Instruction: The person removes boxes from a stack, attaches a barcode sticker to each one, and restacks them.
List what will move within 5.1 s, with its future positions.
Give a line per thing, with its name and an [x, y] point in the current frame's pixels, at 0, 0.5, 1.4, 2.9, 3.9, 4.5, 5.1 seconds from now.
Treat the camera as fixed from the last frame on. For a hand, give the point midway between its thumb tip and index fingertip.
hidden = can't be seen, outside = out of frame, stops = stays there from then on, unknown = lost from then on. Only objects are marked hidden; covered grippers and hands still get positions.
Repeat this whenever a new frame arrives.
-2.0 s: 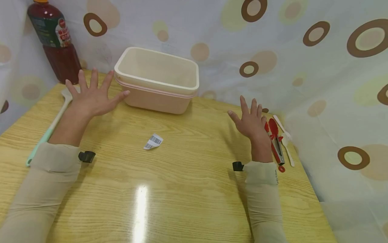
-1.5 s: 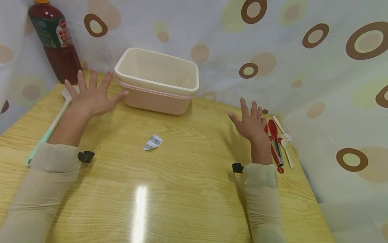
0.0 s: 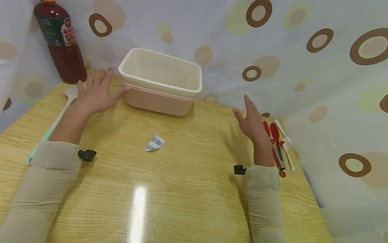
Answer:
cream plastic box: [161, 72] [161, 72] [161, 72] [160, 72] [160, 72] [161, 69] [163, 60]
left hand: [127, 77] [134, 74] stops
right hand: [242, 102] [225, 85] [204, 77] [201, 74] [205, 78] [206, 66] [213, 54]

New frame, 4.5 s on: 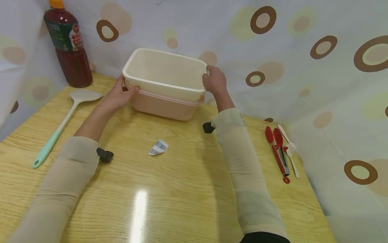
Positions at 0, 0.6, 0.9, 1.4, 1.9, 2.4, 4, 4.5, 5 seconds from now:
cream plastic box: [166, 74] [169, 64] [174, 57] [191, 49] [222, 55] [241, 75] [235, 105] stops
right hand: [210, 71] [217, 59] [222, 53] [242, 45] [269, 55] [286, 72] [272, 101] [260, 110] unknown

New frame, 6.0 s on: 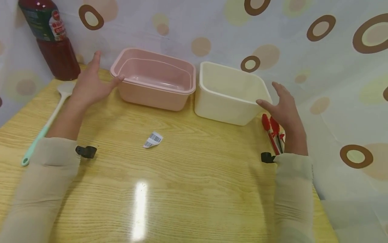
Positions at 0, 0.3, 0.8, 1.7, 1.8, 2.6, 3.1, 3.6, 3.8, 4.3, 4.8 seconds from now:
barcode sticker backing sheet: [153, 140] [153, 140] [153, 140] [153, 140] [155, 140] [160, 142] [156, 150] [167, 133] [170, 129] [172, 127] [173, 123]
left hand: [119, 65] [128, 64] [161, 98] [163, 136] [163, 137] [162, 140] [162, 141] [168, 128] [170, 125] [173, 126] [175, 124]
right hand: [266, 92] [257, 89] [225, 96] [188, 110] [189, 110] [186, 114] [184, 118] [182, 119] [182, 121] [184, 120] [185, 116]

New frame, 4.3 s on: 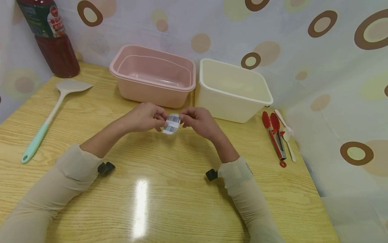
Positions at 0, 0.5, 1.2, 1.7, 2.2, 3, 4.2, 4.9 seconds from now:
barcode sticker backing sheet: [172, 124] [173, 121] [175, 118] [175, 115] [174, 115] [173, 121] stops
left hand: [173, 123] [175, 121] [175, 122] [176, 117] [177, 116] [178, 118] stops
right hand: [184, 118] [185, 114] [186, 109] [184, 110] [182, 111] [179, 115] [181, 116] [182, 117]

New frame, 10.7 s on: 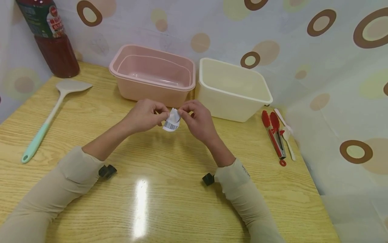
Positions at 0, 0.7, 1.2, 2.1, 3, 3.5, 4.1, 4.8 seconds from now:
barcode sticker backing sheet: [172, 122] [170, 115] [168, 110] [163, 132] [162, 135] stops
single barcode sticker: [176, 116] [179, 109] [183, 106] [184, 107] [175, 106] [173, 101] [171, 101] [162, 95]
left hand: [175, 117] [172, 112] [169, 108] [161, 129] [179, 109] [177, 105] [174, 104] [166, 98]
right hand: [184, 114] [188, 109] [194, 106] [193, 107] [183, 105] [178, 105] [178, 103] [174, 101]

